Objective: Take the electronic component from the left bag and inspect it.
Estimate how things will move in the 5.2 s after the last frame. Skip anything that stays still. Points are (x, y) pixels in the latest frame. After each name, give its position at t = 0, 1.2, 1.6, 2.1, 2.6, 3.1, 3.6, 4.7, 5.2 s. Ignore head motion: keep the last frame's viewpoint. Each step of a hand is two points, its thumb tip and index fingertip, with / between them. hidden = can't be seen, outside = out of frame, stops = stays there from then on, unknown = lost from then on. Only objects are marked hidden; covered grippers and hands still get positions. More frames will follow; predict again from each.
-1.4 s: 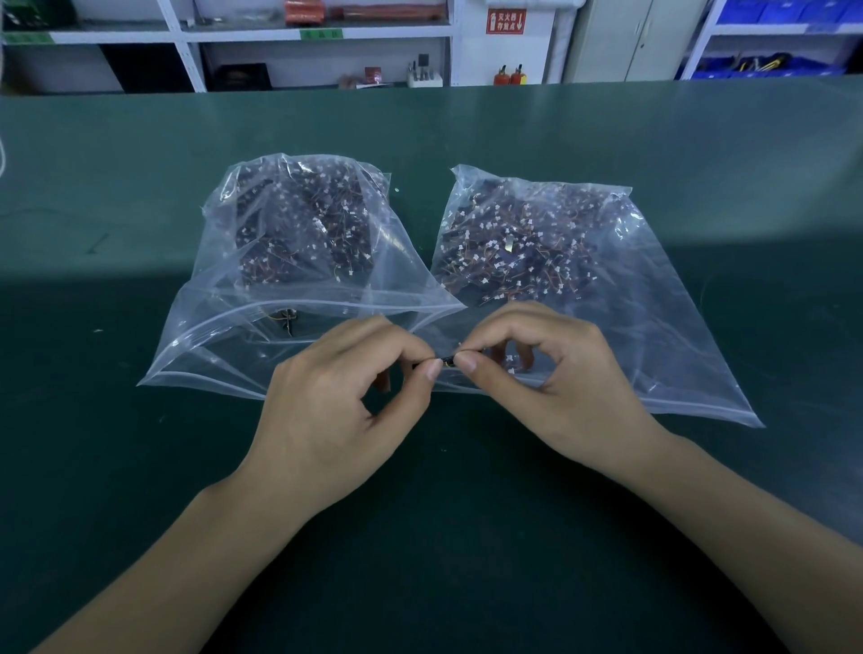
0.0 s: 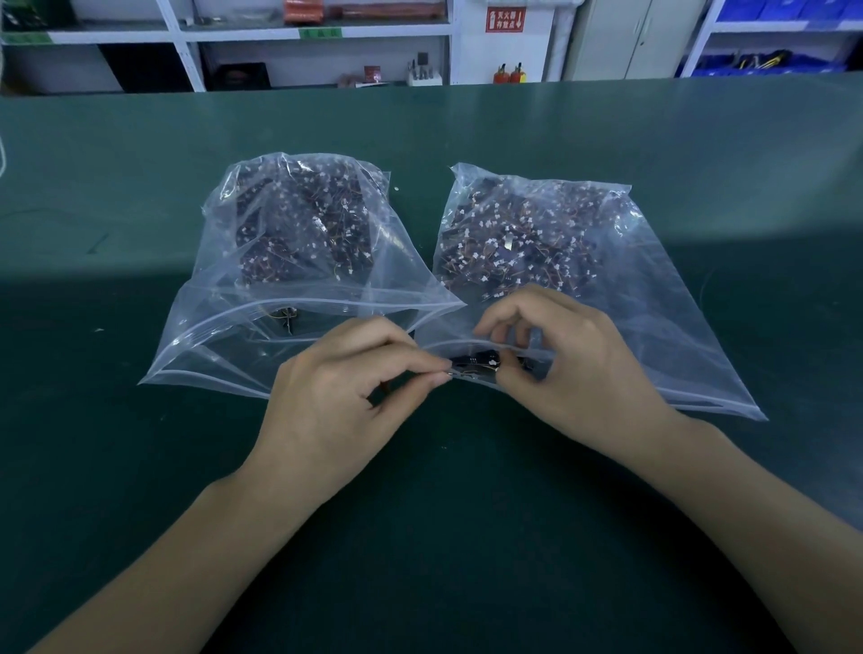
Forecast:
black circuit strip with wire connector: (286, 318) hidden hidden (410, 344) (437, 378) (445, 354) (447, 357) (450, 360) (438, 332)
left hand: (434, 370)/(439, 365) (308, 330)/(294, 322) (301, 323)/(299, 339) (369, 344)/(381, 365) (397, 360)/(419, 396) (403, 326)/(422, 361) (422, 359)/(422, 381) (425, 365)/(425, 385) (407, 341)/(428, 323)
right hand: (511, 364)/(485, 338) (510, 367)/(482, 344) (472, 380)/(479, 356) (457, 396)/(462, 353) (462, 370)/(459, 356) (469, 356)/(469, 360) (465, 366)/(464, 374) (466, 367)/(468, 375) (474, 389)/(469, 352)

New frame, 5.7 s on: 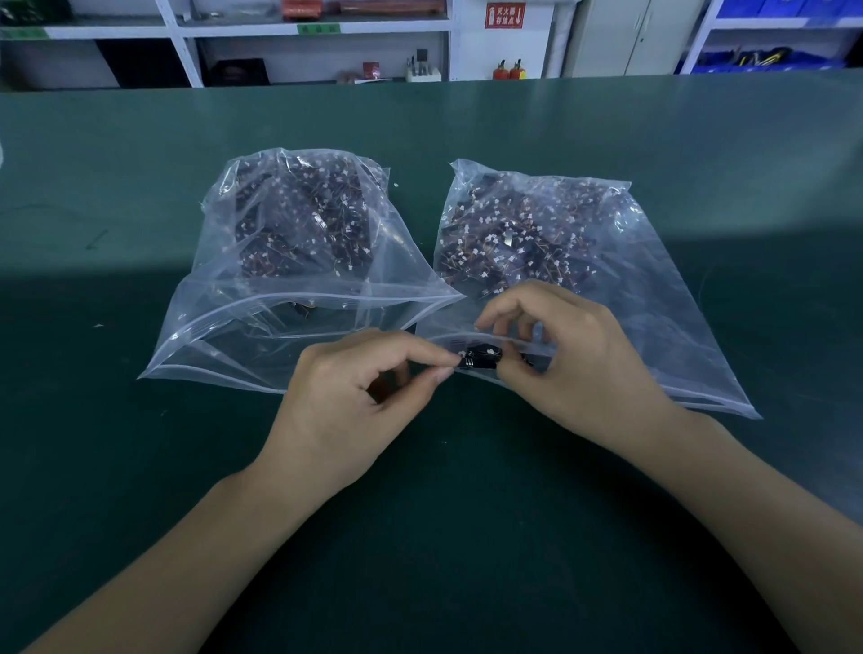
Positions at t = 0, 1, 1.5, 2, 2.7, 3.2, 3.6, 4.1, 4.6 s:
black circuit strip with wire connector: (305, 307) (305, 307) hidden hidden hidden (445, 350) (445, 352) (444, 351) (451, 340)
left hand: (436, 369)/(443, 354) (363, 346)/(352, 368) (334, 327)/(329, 308) (351, 342)/(371, 330) (425, 364)/(439, 367) (432, 346)/(413, 361) (429, 349)/(421, 364) (425, 352)/(417, 366) (419, 344)/(422, 344)
right hand: (512, 356)/(487, 331) (509, 364)/(479, 343) (481, 378)/(468, 352) (477, 378)/(465, 354) (462, 355)/(457, 367) (465, 354)/(461, 360) (463, 355)/(463, 362) (463, 357)/(460, 362) (461, 361)/(457, 342)

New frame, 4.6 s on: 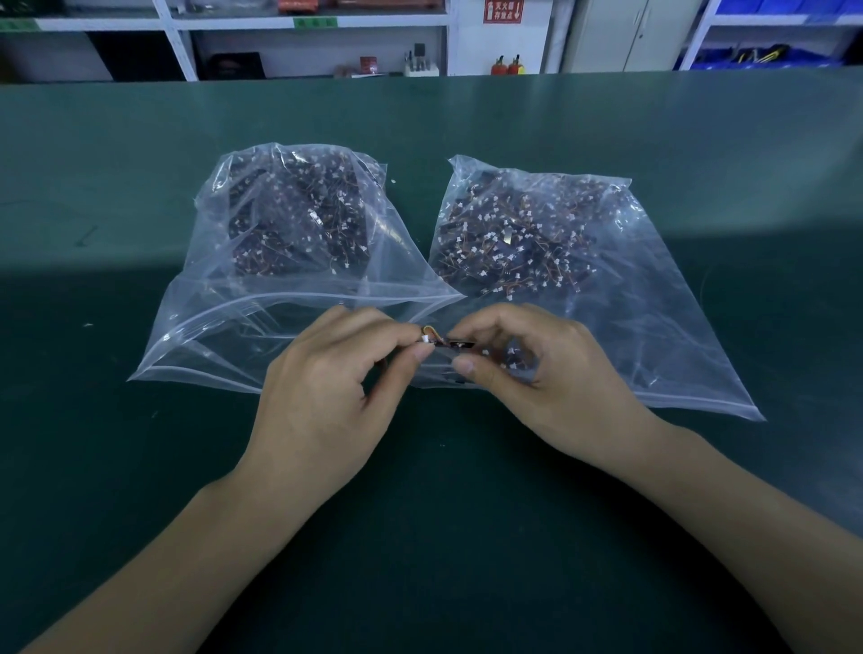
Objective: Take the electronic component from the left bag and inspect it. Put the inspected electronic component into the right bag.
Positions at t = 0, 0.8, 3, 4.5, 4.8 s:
black circuit strip with wire connector: (449, 341) (464, 360) (470, 370) hidden hidden
left hand: (417, 345)/(420, 345) (422, 357)/(427, 356) (342, 311)/(341, 321) (413, 348)/(422, 346) (418, 358)/(427, 361)
right hand: (459, 363)/(455, 343) (496, 363)/(467, 332) (486, 375)/(457, 346) (454, 359)/(449, 359) (460, 344)/(462, 324)

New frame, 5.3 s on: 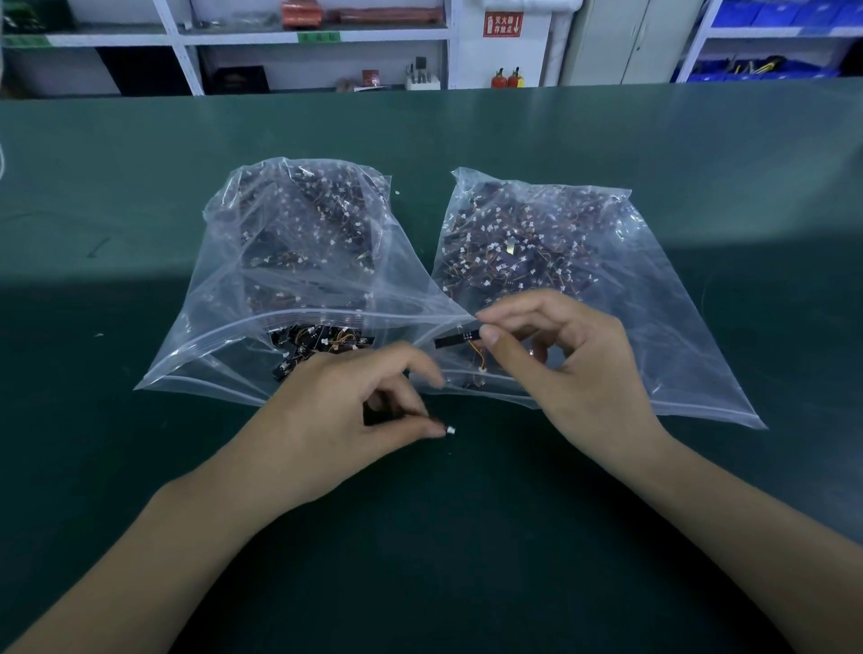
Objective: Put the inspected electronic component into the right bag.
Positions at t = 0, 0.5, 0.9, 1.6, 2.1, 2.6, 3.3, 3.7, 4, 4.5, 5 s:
black circuit strip with wire connector: (462, 338) (445, 360) (440, 363) (444, 358) (444, 364) (447, 365) (466, 377) (474, 373) (474, 373) (474, 373) hidden
black circuit strip with wire connector: (431, 423) (431, 429) (431, 429) (431, 429) (431, 429) (431, 429) (431, 429) (431, 429) (431, 429) (431, 427) (447, 369)
left hand: (441, 434)/(442, 393) (417, 334)/(419, 394) (429, 352)/(430, 389) (417, 358)/(420, 373) (422, 367)/(423, 384) (424, 370)/(421, 387) (424, 373)/(432, 366) (429, 373)/(429, 377) (438, 381)/(443, 385) (423, 442)/(415, 433) (415, 377)/(405, 384)
right hand: (487, 336)/(484, 326) (476, 356)/(468, 345) (458, 369)/(462, 343) (468, 362)/(453, 376) (466, 366)/(456, 381) (467, 367)/(460, 381) (501, 379)/(470, 351) (501, 368)/(477, 342) (501, 375)/(473, 345) (501, 379)/(472, 355) (470, 369)/(472, 375)

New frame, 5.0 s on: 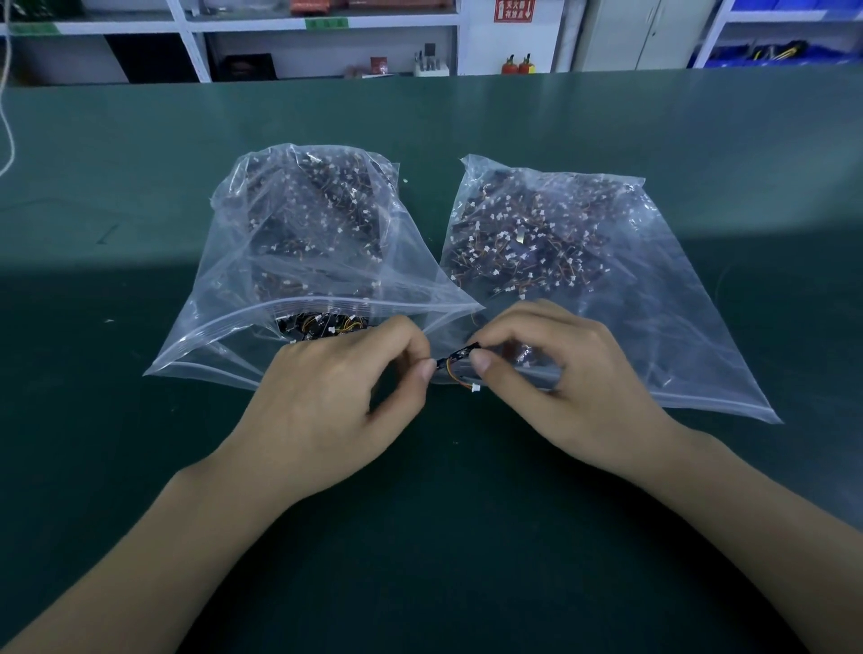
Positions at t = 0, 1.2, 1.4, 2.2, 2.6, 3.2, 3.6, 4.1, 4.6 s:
black circuit strip with wire connector: (454, 357) (458, 363) (457, 363) (461, 349) (483, 358) (483, 364) hidden hidden hidden
left hand: (422, 365)/(412, 372) (437, 372)/(428, 385) (434, 373)/(426, 385) (423, 348)/(423, 338) (446, 361)/(446, 360) (397, 361)/(385, 373) (355, 339)/(346, 326) (339, 321)/(316, 342) (371, 324)/(381, 321)
right hand: (478, 358)/(479, 364) (470, 363)/(474, 382) (470, 364)/(474, 381) (516, 369)/(502, 349) (520, 362)/(504, 342) (512, 370)/(494, 356) (505, 376)/(486, 360) (499, 378)/(482, 353) (493, 367)/(481, 347)

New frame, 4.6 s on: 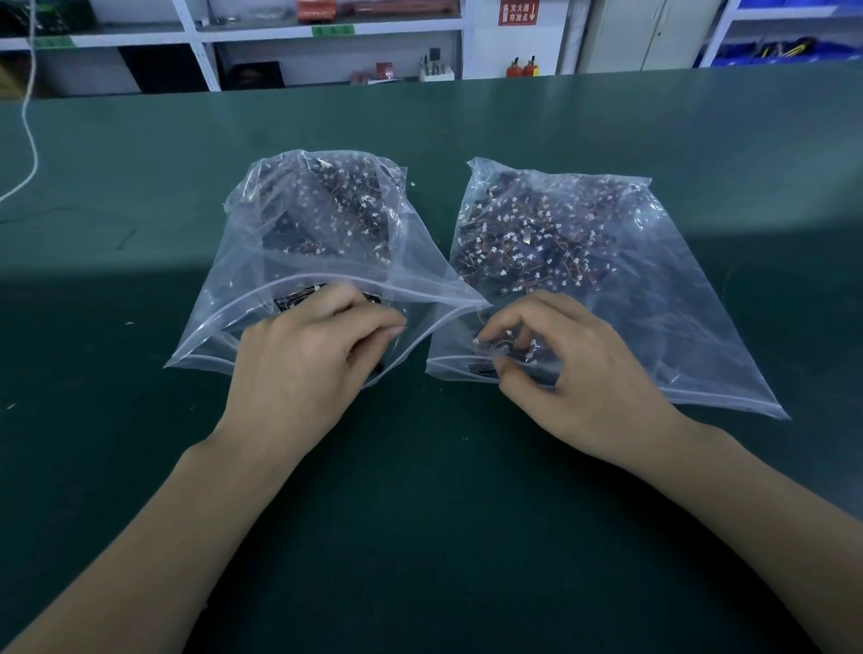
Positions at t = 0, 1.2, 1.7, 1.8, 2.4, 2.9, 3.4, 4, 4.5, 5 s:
black circuit strip with wire connector: hidden (461, 333) (467, 352) (467, 356) (470, 357) (457, 328) (479, 363) hidden hidden hidden
left hand: (382, 324)/(392, 320) (448, 338)/(445, 350) (445, 343)/(445, 363) (446, 347)/(444, 366) (448, 354)/(443, 371) (421, 326)/(426, 324) (445, 351)/(440, 356) (449, 386)/(456, 382) (391, 334)/(363, 352) (382, 358)/(379, 354)
right hand: (501, 365)/(490, 345) (485, 354)/(483, 369) (486, 355)/(485, 369) (484, 360)/(484, 375) (485, 361)/(485, 375) (497, 382)/(485, 346) (519, 359)/(502, 343) (514, 367)/(495, 350) stops

